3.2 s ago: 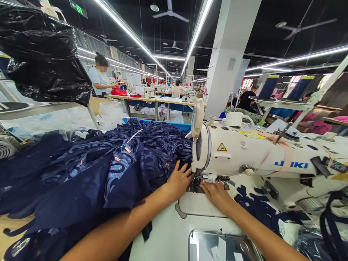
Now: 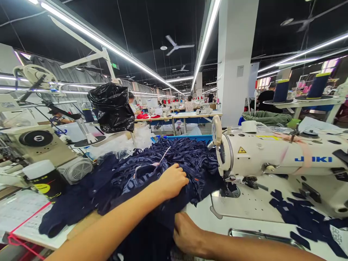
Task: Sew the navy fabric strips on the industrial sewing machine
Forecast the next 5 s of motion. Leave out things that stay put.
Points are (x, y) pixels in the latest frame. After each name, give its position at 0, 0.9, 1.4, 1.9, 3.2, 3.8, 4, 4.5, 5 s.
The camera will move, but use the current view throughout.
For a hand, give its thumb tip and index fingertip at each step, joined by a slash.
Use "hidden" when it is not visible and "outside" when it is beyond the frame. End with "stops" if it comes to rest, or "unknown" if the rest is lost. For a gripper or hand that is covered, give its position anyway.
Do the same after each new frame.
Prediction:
navy garment strap: hidden hidden (222, 210) (222, 215) (236, 195) (232, 197) stops
small navy fabric tab: hidden hidden hidden hidden (245, 188) (243, 195) (234, 194) (233, 195) hidden
left hand: (178, 182)/(179, 186) (189, 199)/(189, 202) (217, 209)/(218, 210) (214, 208)/(217, 214) (234, 203)/(238, 208) (229, 216)/(237, 209) (230, 216)/(236, 210) (230, 215)/(234, 211) (229, 210)/(235, 209)
right hand: (175, 230)/(173, 239) (197, 173)/(197, 166) (199, 171)/(197, 164) (232, 203)/(223, 197) (248, 194)/(247, 202) (247, 193)/(246, 199) (236, 191)/(236, 197) (234, 193)/(236, 197) (239, 197)/(230, 196)

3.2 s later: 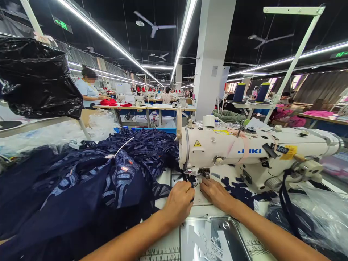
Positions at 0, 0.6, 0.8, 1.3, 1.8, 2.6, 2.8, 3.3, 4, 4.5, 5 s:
navy garment strap: (191, 190) (189, 191) (189, 192) (190, 192) (188, 193) (190, 187) (190, 186) (189, 183) (186, 182) stops
small navy fabric tab: (201, 181) (199, 188) (191, 188) (191, 189) hidden hidden hidden hidden hidden hidden hidden
left hand: (189, 197)/(191, 202) (184, 210)/(192, 202) (184, 210)/(191, 203) (184, 209)/(189, 204) (184, 205)/(190, 202) (188, 197)/(190, 196) (188, 196)/(190, 193) (184, 195)/(192, 193) (176, 191)/(187, 190) (176, 197)/(186, 190) (177, 195)/(186, 189)
right hand: (202, 187)/(202, 193) (203, 185)/(201, 191) (194, 185)/(193, 190) (192, 187)/(193, 191) (195, 190)/(188, 190) (198, 187)/(188, 183) (198, 186)/(189, 182) (197, 184)/(189, 181) (193, 190)/(186, 190) stops

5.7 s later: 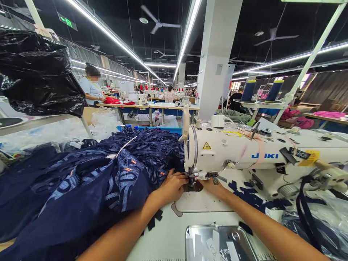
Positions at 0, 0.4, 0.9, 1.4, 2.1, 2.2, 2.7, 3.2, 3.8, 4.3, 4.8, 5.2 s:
tied bundle of navy lace garments: (106, 175) (106, 175) (106, 175) (106, 175) (106, 175) (108, 181) (108, 182) (110, 179) (114, 177) (109, 188) (110, 184) (111, 184)
left hand: (181, 186)/(189, 186) (181, 187)/(184, 181) (180, 185)/(187, 180) (182, 183)/(187, 180) (155, 183)/(153, 182) (146, 164)/(136, 166) (75, 229)/(64, 249) (96, 203)/(104, 185) (38, 207)/(63, 187) (61, 220)/(78, 192) (146, 199)/(147, 199) (120, 210)/(132, 211)
right hand: (193, 174)/(190, 173) (201, 180)/(195, 183) (200, 183)/(195, 185) (199, 183)/(196, 187) (199, 188)/(195, 185) (200, 188)/(195, 188) (177, 207)/(174, 213) (112, 190)/(117, 190) (142, 221)/(143, 222) outside (159, 259)/(146, 247) (156, 223)/(150, 218)

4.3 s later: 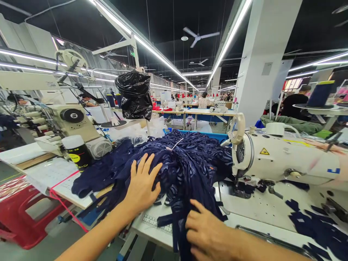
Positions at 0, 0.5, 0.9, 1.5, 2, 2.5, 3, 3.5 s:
tied bundle of navy lace garments: (166, 170) (167, 168) (168, 168) (166, 168) (165, 166) (162, 168) (161, 165) (157, 167)
left hand: (155, 178)/(161, 165) (199, 183)/(200, 183) (184, 184)/(191, 188) (185, 198)/(189, 204) (167, 199)/(173, 203) (166, 178)/(163, 185) (140, 162)/(137, 168) (148, 191)/(146, 197)
right hand: (190, 250)/(193, 242) (222, 223)/(211, 212) (207, 205)/(200, 200) (205, 192)/(200, 182) (203, 181)/(201, 169) (183, 177)/(184, 183) (191, 172)/(190, 173) (197, 167)/(192, 163)

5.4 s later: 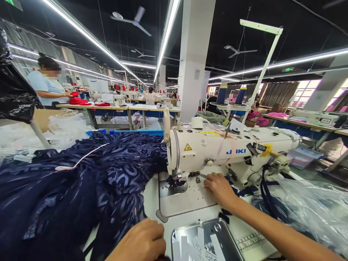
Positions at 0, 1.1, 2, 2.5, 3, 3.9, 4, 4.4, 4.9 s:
navy garment strap: (158, 250) (169, 204) (172, 205) (177, 200) (178, 205) stops
small navy fabric tab: hidden (201, 189) (202, 189) (197, 191) (185, 194) (180, 199) (180, 199) hidden hidden
left hand: (167, 245)/(161, 257) (176, 208)/(168, 210) (176, 208)/(166, 209) (175, 211)/(180, 215) (178, 224)/(181, 214) (175, 221)/(179, 219) (175, 222)/(180, 219) (174, 221)/(180, 218) (173, 218)/(179, 216)
right hand: (206, 187)/(205, 191) (179, 205)/(178, 203) (209, 190)/(206, 190) (200, 193)/(199, 194) (188, 192)/(187, 198) (184, 197)/(183, 203) (184, 197)/(183, 203) (183, 201)/(178, 204) (184, 203)/(178, 206)

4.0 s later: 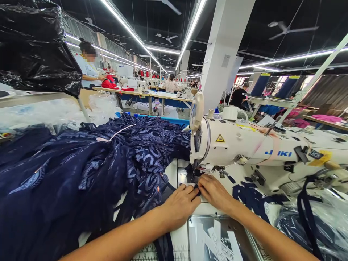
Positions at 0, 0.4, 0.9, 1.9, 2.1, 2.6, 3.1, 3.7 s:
navy garment strap: (196, 189) (196, 190) (195, 191) (195, 179) (195, 179) (194, 177) stops
left hand: (191, 205)/(196, 204) (191, 204)/(196, 203) (190, 201)/(195, 201) (192, 190)/(195, 189) (194, 187)/(195, 186) (187, 191)/(193, 189) (188, 186)/(195, 184) (188, 185)/(197, 185)
right hand: (202, 185)/(200, 191) (202, 189)/(196, 191) (202, 191)/(195, 192) (208, 183)/(195, 177) (209, 182)/(195, 175) (204, 181)/(196, 178) (200, 182)/(196, 178) (206, 183)/(198, 183)

